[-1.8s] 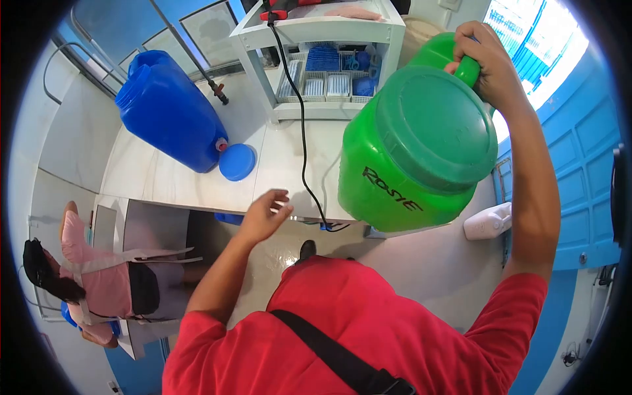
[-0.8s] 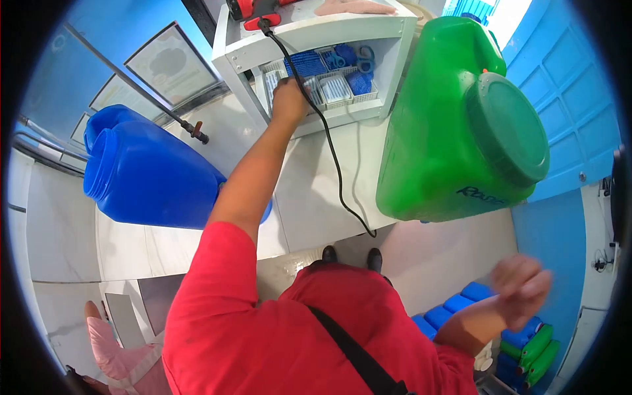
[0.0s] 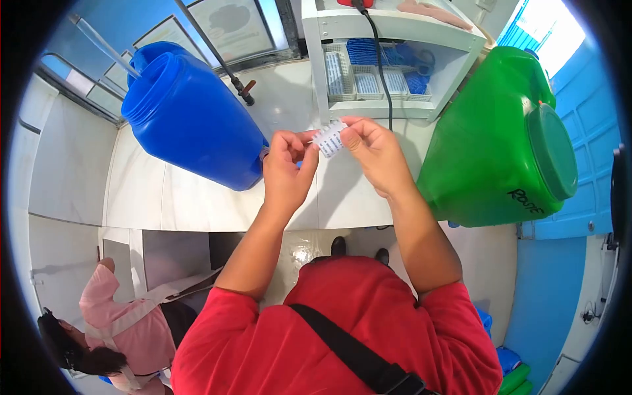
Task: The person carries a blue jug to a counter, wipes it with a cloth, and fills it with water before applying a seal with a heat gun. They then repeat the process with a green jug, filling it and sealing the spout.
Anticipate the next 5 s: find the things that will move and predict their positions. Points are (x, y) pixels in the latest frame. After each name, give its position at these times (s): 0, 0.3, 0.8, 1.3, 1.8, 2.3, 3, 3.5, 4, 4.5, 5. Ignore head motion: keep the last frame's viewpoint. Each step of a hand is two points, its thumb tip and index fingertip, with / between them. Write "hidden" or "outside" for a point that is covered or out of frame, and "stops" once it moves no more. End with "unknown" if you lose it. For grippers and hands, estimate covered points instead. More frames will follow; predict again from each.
red and black heat gun: (355, 3) (355, 3) (355, 3) (355, 3) outside (416, 325) (509, 312) (506, 297) (490, 274) stops
small printed spout seal: (330, 138) (299, 153) (291, 136) (282, 154) (258, 190) (352, 233) (449, 222) stops
left hand: (316, 146)/(302, 124) (282, 145)/(286, 145) (278, 143)/(273, 142) (273, 158)/(276, 154) (252, 197)/(249, 188) (339, 240)/(336, 233) (449, 225)/(439, 224) (454, 234)/(442, 217) (444, 237)/(445, 213) (444, 238)/(443, 218) (449, 235)/(439, 222)
right hand: (342, 130)/(340, 129) (305, 130)/(302, 139) (300, 116)/(295, 128) outside outside (442, 348)/(439, 318) (494, 333)/(500, 322) (495, 317)/(498, 307) (485, 297)/(485, 286) (493, 295)/(488, 284) (493, 294)/(488, 281)

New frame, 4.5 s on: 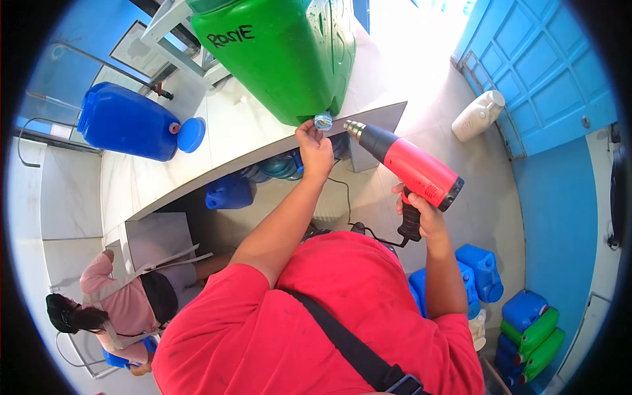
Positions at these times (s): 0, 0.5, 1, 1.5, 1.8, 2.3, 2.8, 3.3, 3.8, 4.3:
green water jug: (279, 57) (279, 57) (279, 57) (279, 57) (279, 57) (279, 57) (279, 57) (316, 8) (333, 15) (269, 18)
red and black heat gun: (412, 170) (406, 167) (407, 166) (368, 183) (171, 96) (146, 1) (161, 4) stops
left hand: (324, 142)/(313, 121) (325, 137)/(311, 126) (324, 139)/(319, 128) (229, 152)/(222, 146) (204, 154)/(192, 138) (197, 165)/(192, 140) (194, 160)/(191, 137) (197, 148)/(196, 129) (216, 142)/(212, 120) (78, 137)/(73, 135)
right hand: (410, 196)/(401, 184) (407, 193)/(397, 179) (410, 190)/(398, 176) (362, 218)/(356, 205) (170, 135)/(165, 128) (158, 0)/outside outside outside outside outside

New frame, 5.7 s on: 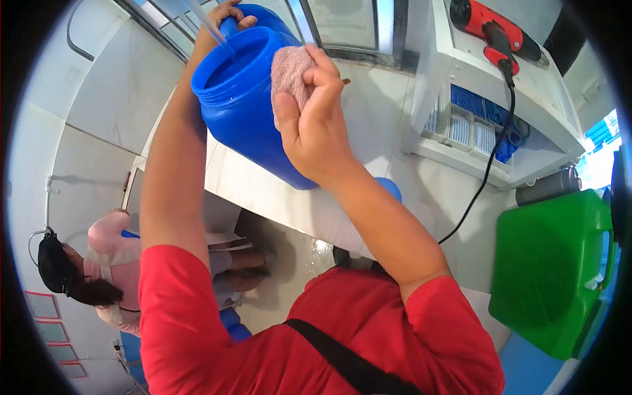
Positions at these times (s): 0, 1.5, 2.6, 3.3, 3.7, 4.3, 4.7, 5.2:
blue water jug: (252, 104) (274, 109) (254, 107) (280, 106) (281, 103) (284, 102) (272, 96) (277, 95)
pink cloth: (290, 79) (271, 26) (241, 163) (267, 167) (312, 169) (225, 169) (211, 65) (256, 135)
left hand: (253, 18)/(246, 20) (235, 27)/(234, 22) (228, 162)/(208, 124) (270, 167)/(242, 151) (297, 184)/(313, 171) (239, 170)/(218, 157) (203, 67)/(210, 57) (257, 111)/(266, 112)
right hand: (288, 82)/(311, 59) (284, 32)/(269, 31) (336, 91)/(345, 57) (341, 100)/(344, 79) (357, 108)/(367, 88) (340, 92)/(346, 73) (327, 88)/(336, 69) (328, 88)/(329, 71)

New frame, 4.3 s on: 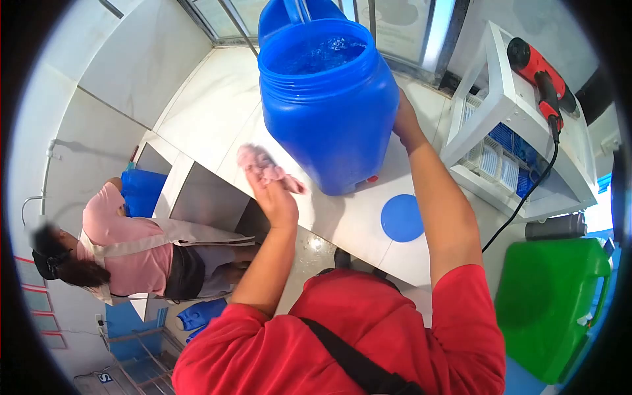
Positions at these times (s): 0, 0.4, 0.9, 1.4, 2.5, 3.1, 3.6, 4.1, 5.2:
blue water jug: (329, 102) (330, 94) (331, 94) (330, 103) (330, 103) (330, 103) (330, 103) (324, 98) (335, 123)
round blue jug lid: (403, 217) (403, 217) (403, 217) (403, 217) (336, 240) (338, 37) (342, 40) (348, 108) (348, 108)
pink cloth: (267, 168) (259, 47) (301, 132) (345, 227) (572, 138) stops
left hand: (276, 169)/(251, 150) (250, 45)/(257, 36) (293, 105)/(302, 107) (334, 206)/(347, 210) (339, 260)/(339, 217) (366, 62)/outside (367, 64)/(338, 8) (314, 13)/(315, 6) (499, 203)/(505, 194)
right hand: (383, 101)/(391, 82) (373, 95)/(383, 77) (377, 95)/(378, 78) (384, 204)/(386, 170) (547, 222)/(563, 201) (555, 188)/(556, 181) (464, 147)/(466, 144) (516, 140)/(518, 136) (523, 158)/(520, 151)

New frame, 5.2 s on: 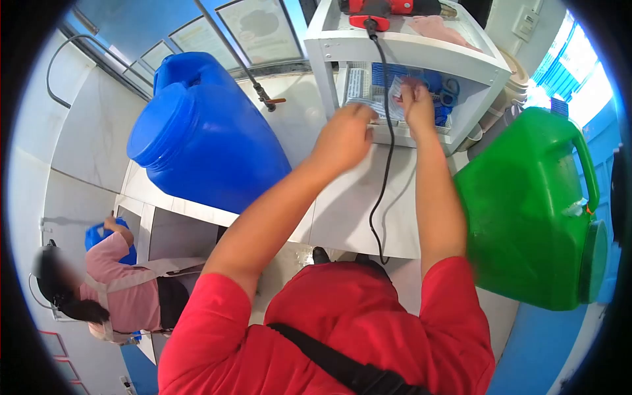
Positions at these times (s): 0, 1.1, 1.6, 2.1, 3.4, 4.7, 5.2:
red and black heat gun: (383, 7) (383, 7) (383, 7) (383, 7) (383, 7) (383, 7) outside
large printed seal band: (400, 91) (440, 215) (436, 208) (309, 197) (170, 186) (137, 122) (166, 119)
left hand: (369, 132)/(373, 120) (363, 97)/(357, 85) (354, 89)/(350, 81) (313, 214)/(323, 161) (100, 227)/(93, 153) (131, 145)/(119, 67) (165, 140)/(173, 62)
right hand: (402, 84)/(400, 80) (454, 224)/(452, 221) (435, 221)/(440, 222) (323, 188)/(329, 178) (195, 215)/(198, 178) (161, 114)/(157, 85) outside/(379, 2)

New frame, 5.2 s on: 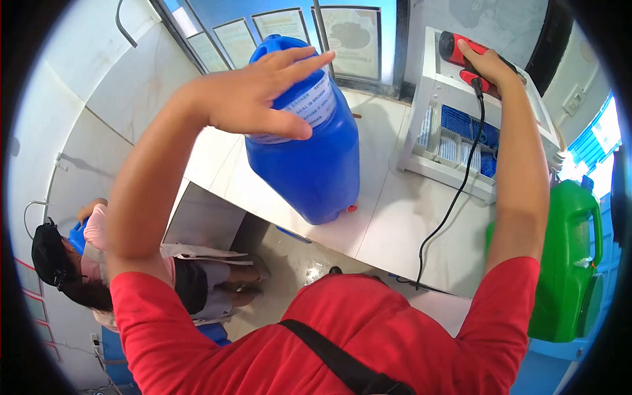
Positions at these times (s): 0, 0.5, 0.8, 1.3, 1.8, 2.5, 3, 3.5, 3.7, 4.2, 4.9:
red and black heat gun: (474, 55) (511, 32) (517, 104) (524, 162) (527, 175) (518, 186) (509, 180) (505, 179) (505, 180) (495, 188) (489, 188)
large printed seal band: (301, 107) (288, 113) (297, 114) (300, 112) (285, 101) (281, 105) (305, 112) (305, 115) (301, 116) (297, 106) (283, 108)
left hand: (302, 130)/(318, 48) (293, 123)/(322, 29) (287, 138)/(325, 60) (292, 135)/(329, 54) (297, 121)/(312, 48) (296, 82)/(265, 48) (291, 150)/(333, 54) (273, 146)/(330, 54) (291, 147)/(322, 58) (281, 138)/(332, 54) (308, 115)/(279, 43)
right hand: (458, 44)/(475, 59) (512, 45)/(500, 42) (507, 134)/(505, 109) (514, 213)/(512, 162) (516, 230)/(513, 179) (508, 241)/(503, 196) (499, 237)/(496, 190) (495, 234)/(491, 188) (494, 235)/(490, 188) (487, 246)/(483, 196) (482, 245)/(479, 198)

